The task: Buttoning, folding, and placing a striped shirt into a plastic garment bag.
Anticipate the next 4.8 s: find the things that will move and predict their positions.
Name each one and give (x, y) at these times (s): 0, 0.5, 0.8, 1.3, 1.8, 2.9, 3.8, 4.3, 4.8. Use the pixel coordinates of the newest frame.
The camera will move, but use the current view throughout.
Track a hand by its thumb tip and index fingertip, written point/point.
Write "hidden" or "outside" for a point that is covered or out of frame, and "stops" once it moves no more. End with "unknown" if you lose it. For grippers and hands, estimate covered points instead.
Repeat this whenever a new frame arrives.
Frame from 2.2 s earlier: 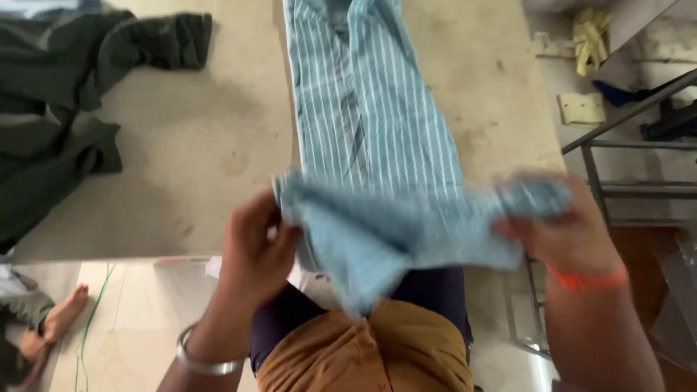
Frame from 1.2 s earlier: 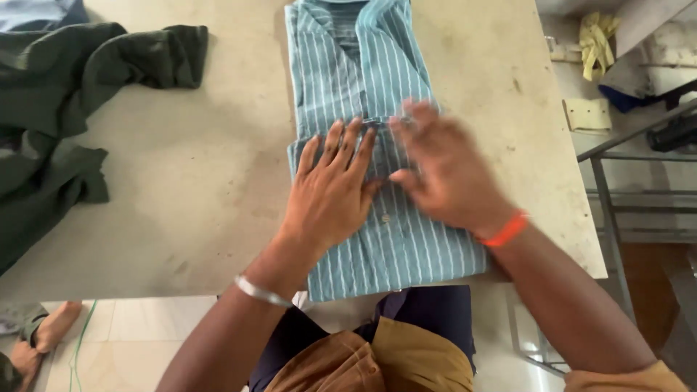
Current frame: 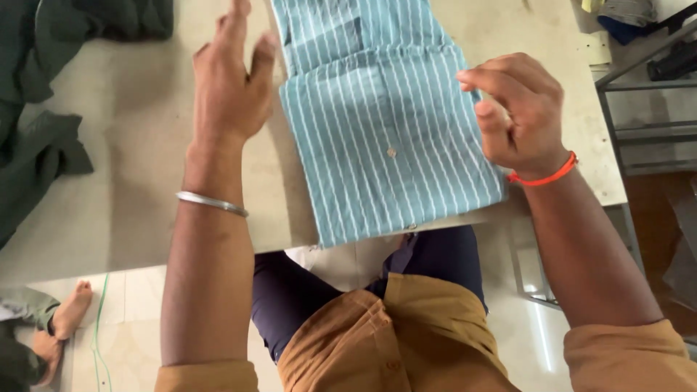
left hand: (275, 40)/(247, 1) (266, 42)/(249, 29) (257, 66)/(247, 42) (256, 71)/(242, 52) (265, 76)/(248, 48) (313, 94)/(287, 48) (312, 84)/(292, 43) (317, 80)/(294, 40) (319, 93)/(300, 52)
right hand: (474, 99)/(465, 81) (435, 105)/(431, 91) (428, 97)/(427, 101) (437, 94)/(427, 97) (426, 102)/(427, 103) (427, 103)/(420, 100) (431, 100)/(422, 98) (439, 205)/(442, 168) (428, 244)/(433, 205)

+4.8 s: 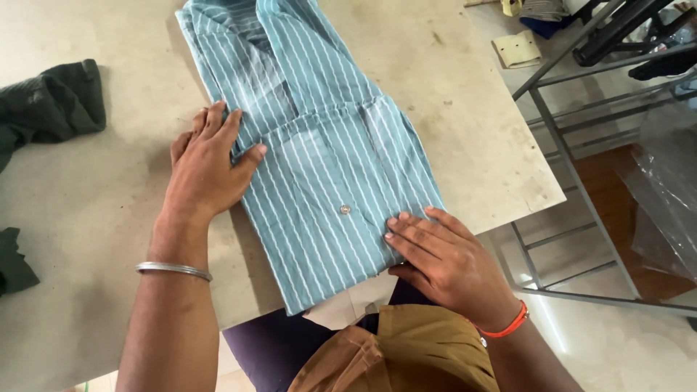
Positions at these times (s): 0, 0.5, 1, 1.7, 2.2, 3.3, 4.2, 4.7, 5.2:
light blue striped shirt: (316, 147) (316, 147) (316, 147) (333, 170) (338, 196) (328, 154) (334, 153) stops
left hand: (261, 148)/(236, 113) (265, 149)/(238, 112) (324, 292)/(312, 212) (307, 329)/(318, 310) (276, 323)/(290, 304) (252, 147)/(237, 121) (267, 144)/(243, 107) stops
right hand: (394, 275)/(389, 237) (429, 259)/(423, 225) (440, 257)/(424, 234) (455, 281)/(447, 272) (448, 285)/(431, 267) (366, 90)/(369, 76) (364, 98)/(402, 16) (290, 123)/(296, 77) (291, 122)/(299, 79)

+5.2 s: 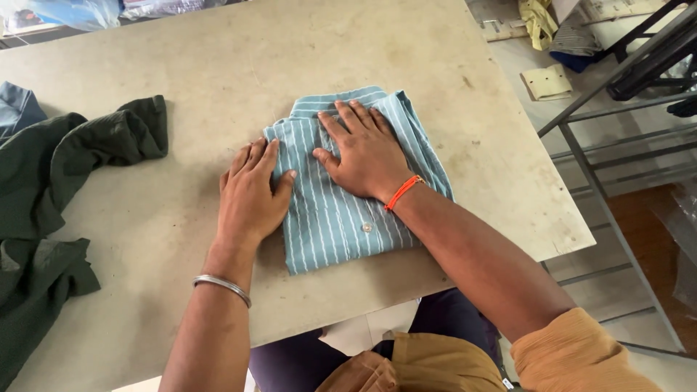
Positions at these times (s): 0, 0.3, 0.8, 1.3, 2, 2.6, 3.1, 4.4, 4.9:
light blue striped shirt: (354, 183) (354, 183) (354, 183) (362, 177) (402, 143) (383, 191) (358, 218) (364, 210) (364, 210)
left hand: (291, 174)/(273, 141) (291, 174)/(274, 140) (291, 173)/(271, 138) (287, 164)/(261, 130) (217, 138)/(207, 126) (233, 141)/(219, 128) (233, 145)/(213, 129) (243, 141)/(223, 122) (245, 144)/(227, 124)
right hand: (316, 153)/(325, 112) (317, 153)/(324, 113) (381, 289)/(344, 219) (377, 238)/(362, 224) (448, 68)/(437, 34) (459, 190)/(479, 154) (372, 310)/(381, 240) (413, 381)/(413, 369) (377, 289)/(377, 275)

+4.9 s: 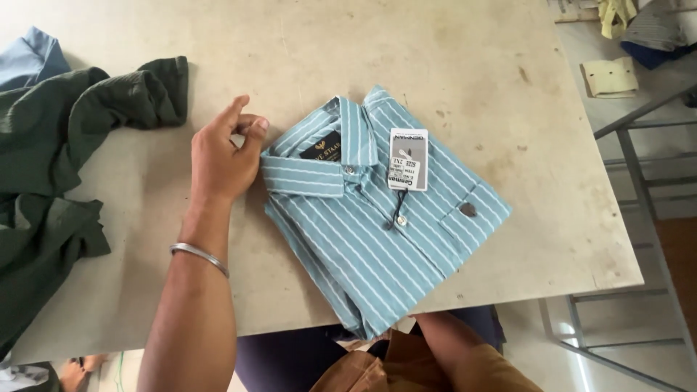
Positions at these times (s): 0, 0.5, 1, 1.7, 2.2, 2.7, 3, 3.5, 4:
clear plastic garment bag: hidden hidden (476, 336) (507, 309) (460, 308) (442, 331) (308, 361) (267, 318) (302, 349)
left hand: (263, 122)/(247, 97) (269, 122)/(254, 98) (174, 280)/(165, 236) (344, 352)/(336, 320) unknown
right hand: (383, 282)/(385, 268) (409, 307)/(407, 300) (624, 374)/(587, 346) (672, 365)/(633, 340) outside/(696, 319) (534, 376)/(542, 299) outside/(417, 350) (452, 333)/(443, 311) (461, 308)/(452, 283)

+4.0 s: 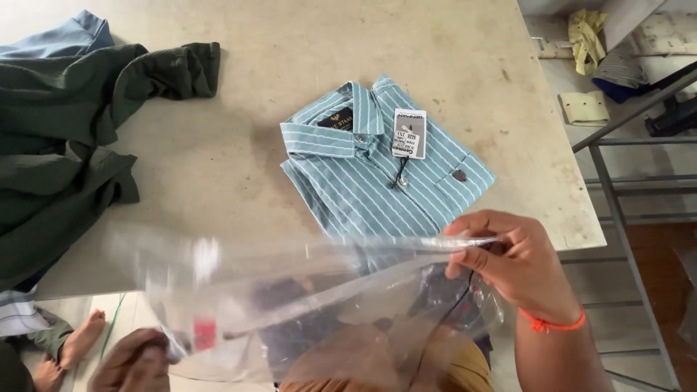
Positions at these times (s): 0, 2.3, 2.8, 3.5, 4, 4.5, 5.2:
light blue striped shirt: (383, 174) (421, 162) (465, 175) (472, 168) (473, 162) (464, 175) (435, 183)
clear plastic garment bag: (310, 305) hidden (271, 168) (271, 171) (266, 178) (272, 191) (245, 203)
right hand: (456, 253)/(449, 235) (442, 100)/(443, 73) (536, 174)/(562, 147) (459, 267)/(458, 228) (434, 233)/(432, 218) (399, 218)/(398, 207) (380, 264)/(375, 235)

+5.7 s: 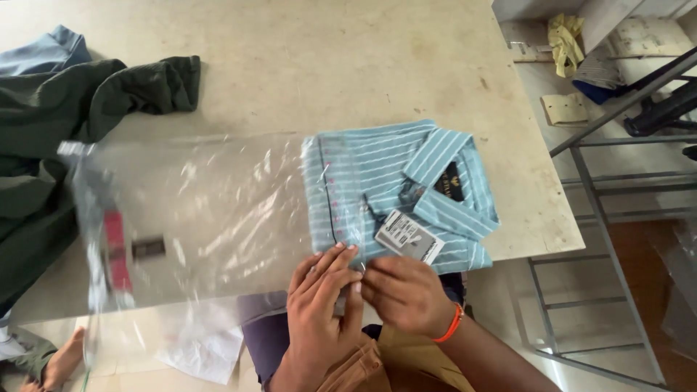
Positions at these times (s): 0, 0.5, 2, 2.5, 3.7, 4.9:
light blue striped shirt: (397, 198) (392, 206) (392, 202) (379, 212) (374, 230) (380, 231)
clear plastic garment bag: (212, 234) (206, 263) (196, 237) (195, 237) (179, 278) (206, 289)
left hand: (353, 281)/(355, 274) (336, 268)/(325, 238) (340, 299)/(340, 230) (307, 294)/(311, 249) (300, 302)/(288, 256) (286, 166)/(290, 165)
right hand: (363, 288)/(365, 281) (364, 313)/(356, 301) (389, 269)/(381, 248) (354, 290)/(349, 277) (358, 363)/(362, 359) (410, 281)/(398, 275)

